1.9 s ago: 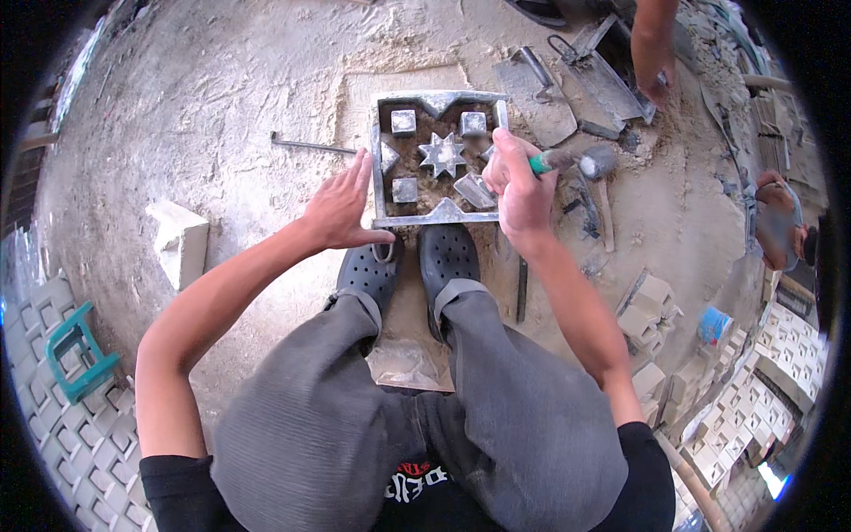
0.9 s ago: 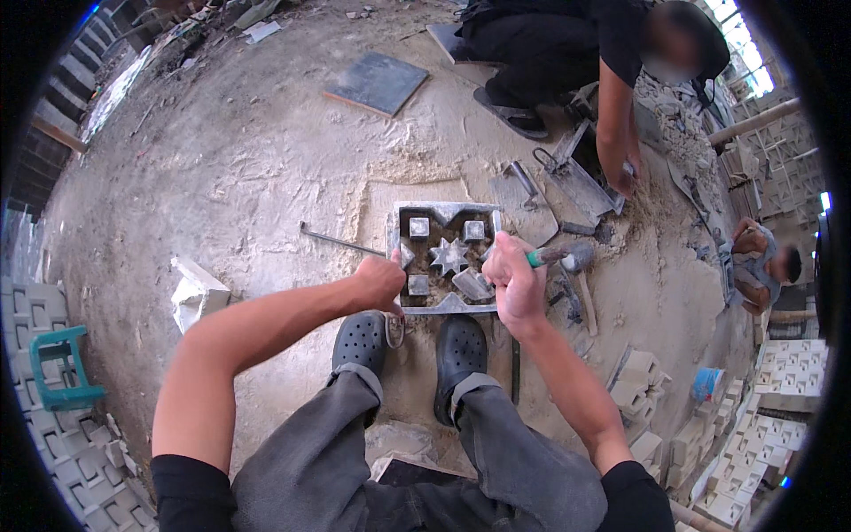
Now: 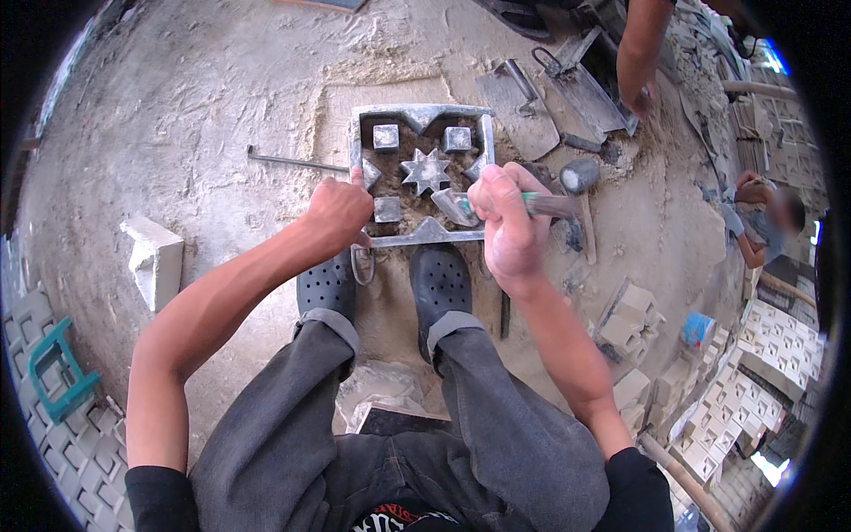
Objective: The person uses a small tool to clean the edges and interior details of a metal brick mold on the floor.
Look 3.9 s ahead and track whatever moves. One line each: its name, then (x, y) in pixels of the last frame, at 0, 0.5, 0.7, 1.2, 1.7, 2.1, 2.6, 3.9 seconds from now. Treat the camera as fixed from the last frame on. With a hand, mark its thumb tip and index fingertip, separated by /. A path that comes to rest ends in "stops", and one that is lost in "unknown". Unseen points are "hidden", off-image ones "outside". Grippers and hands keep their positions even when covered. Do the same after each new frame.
green-handled metal tamping tool: (503, 205) (464, 199) (508, 201) (468, 207) (525, 220) (464, 209) (539, 223) (492, 223)
right hand: (490, 170)/(495, 209) (439, 180)/(452, 209) (484, 164)/(493, 206) (449, 186)/(468, 212) (496, 186)/(513, 225) (438, 196)/(457, 217) (512, 203)/(526, 232) (477, 202)/(493, 231)

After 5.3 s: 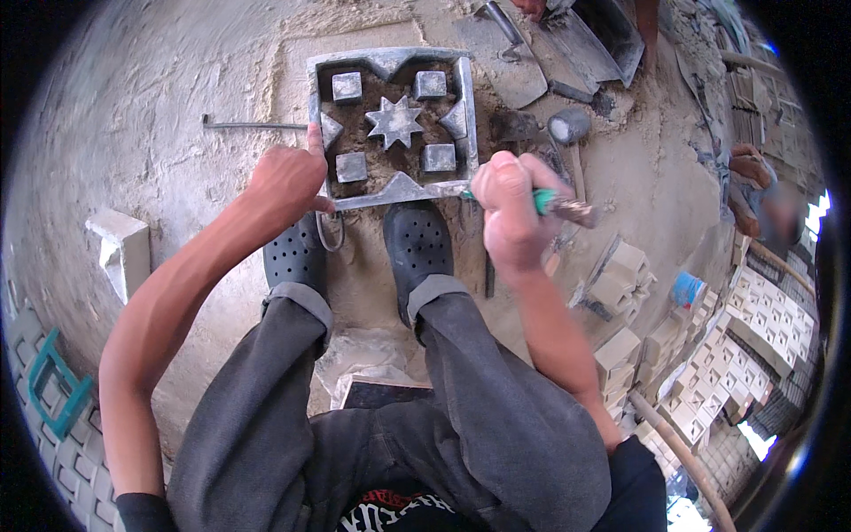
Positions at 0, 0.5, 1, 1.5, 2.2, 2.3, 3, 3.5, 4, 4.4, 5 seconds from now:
green-handled metal tamping tool: (512, 198) (473, 176) (491, 180) (484, 166) (555, 170) (560, 169) (510, 146) (496, 150) (508, 163) (500, 139) (489, 126)
right hand: (497, 159)/(498, 196) (461, 147)/(470, 177) (486, 141)/(481, 176) (472, 133)/(472, 160) (579, 128)/(562, 164) (584, 130)/(570, 167) (488, 119)/(487, 154) (471, 122)/(481, 153) (484, 125)/(485, 156) (476, 114)/(483, 146) (477, 91)/(485, 131)

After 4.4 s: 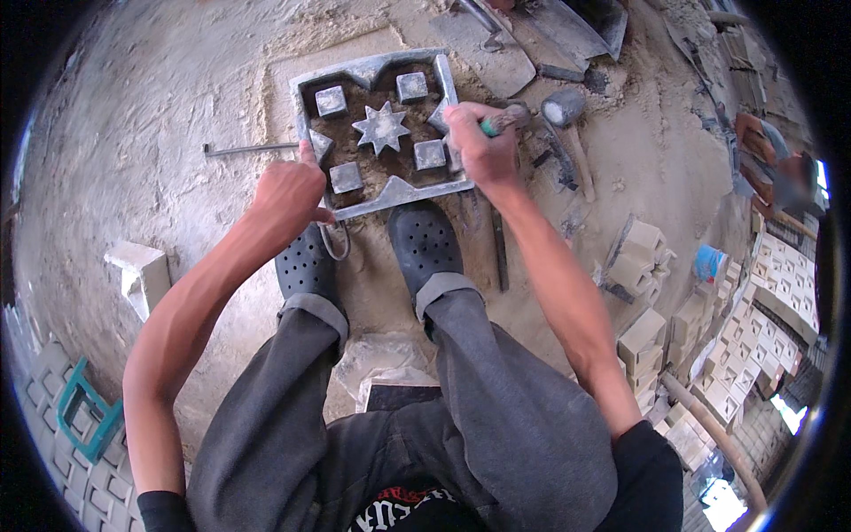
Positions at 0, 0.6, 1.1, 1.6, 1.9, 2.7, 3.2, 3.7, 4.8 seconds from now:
green-handled metal tamping tool: (483, 132) (466, 120) (453, 109) (454, 93) (453, 99) (453, 100) (449, 98) (452, 89) (451, 99)
right hand: (455, 110)/(468, 141) (449, 87)/(465, 126) (423, 80)/(442, 110) (441, 61)/(447, 89) (434, 69)/(446, 98) (432, 64)/(443, 91) (409, 77)/(425, 104) (433, 57)/(446, 88) (419, 87)/(438, 112)

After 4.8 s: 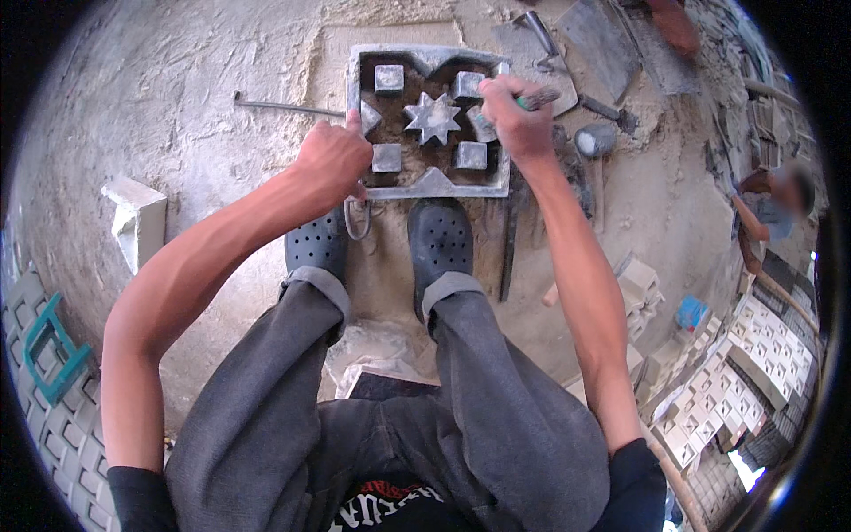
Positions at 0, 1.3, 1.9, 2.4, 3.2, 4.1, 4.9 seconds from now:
green-handled metal tamping tool: (511, 109) (518, 126) (511, 102) (473, 88) (520, 126) (514, 131) (493, 118)
left hand: (356, 196)/(350, 111) (355, 201)/(343, 112) (353, 201)/(340, 113) (356, 198)/(345, 112) (359, 200)/(343, 156) (354, 197)/(342, 115) (354, 199)/(341, 112)
right hand: (484, 89)/(495, 118) (487, 101)/(500, 124) (489, 78)/(492, 104) (441, 78)/(457, 103) (506, 90)/(510, 128) (489, 98)/(485, 128) (475, 93)/(475, 123)

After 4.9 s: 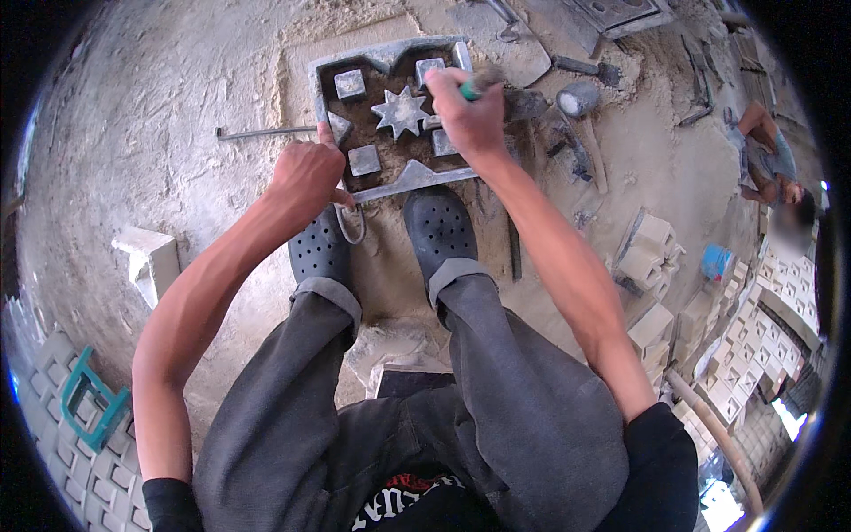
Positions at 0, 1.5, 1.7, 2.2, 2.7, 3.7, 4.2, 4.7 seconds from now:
green-handled metal tamping tool: (463, 98) (485, 96) (520, 120) (471, 138) (449, 153) (478, 181) (461, 178) (459, 156)
right hand: (438, 78)/(446, 107) (478, 49)/(480, 91) (510, 65)/(504, 111) (437, 106)/(451, 142) (414, 132)/(433, 156) (432, 152)/(448, 171) (428, 152)/(452, 173) (429, 137)/(449, 161)

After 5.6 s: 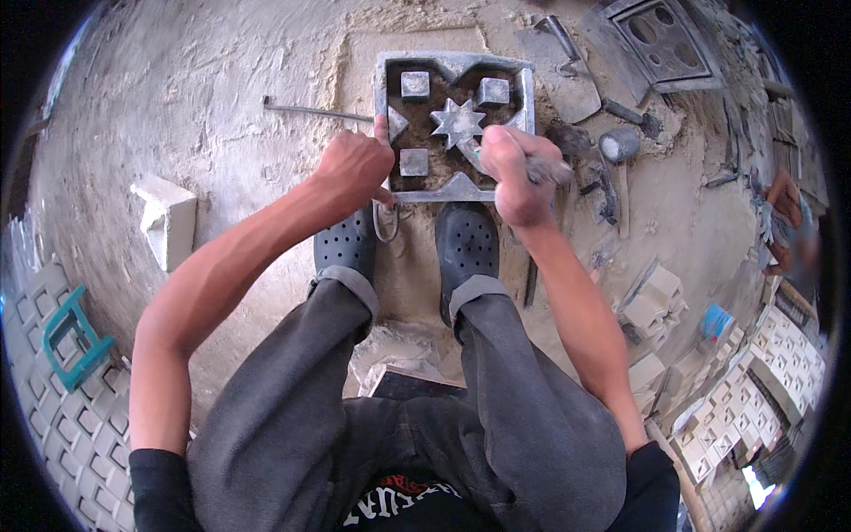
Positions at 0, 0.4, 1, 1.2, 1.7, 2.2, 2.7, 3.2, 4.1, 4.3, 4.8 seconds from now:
green-handled metal tamping tool: (516, 164) (521, 182) (521, 148) (509, 161) (513, 176) (486, 134) (481, 139) (507, 166) (504, 148) (471, 139) (480, 167)
right hand: (496, 131)/(504, 169) (485, 148)/(493, 174) (484, 127)/(498, 159) (473, 147)/(495, 173) (478, 154)/(494, 179) (451, 127)/(468, 150) (442, 137)/(442, 144) (463, 142)/(473, 166) (456, 127)/(467, 158) (442, 122)/(456, 151) (451, 133)/(465, 159)

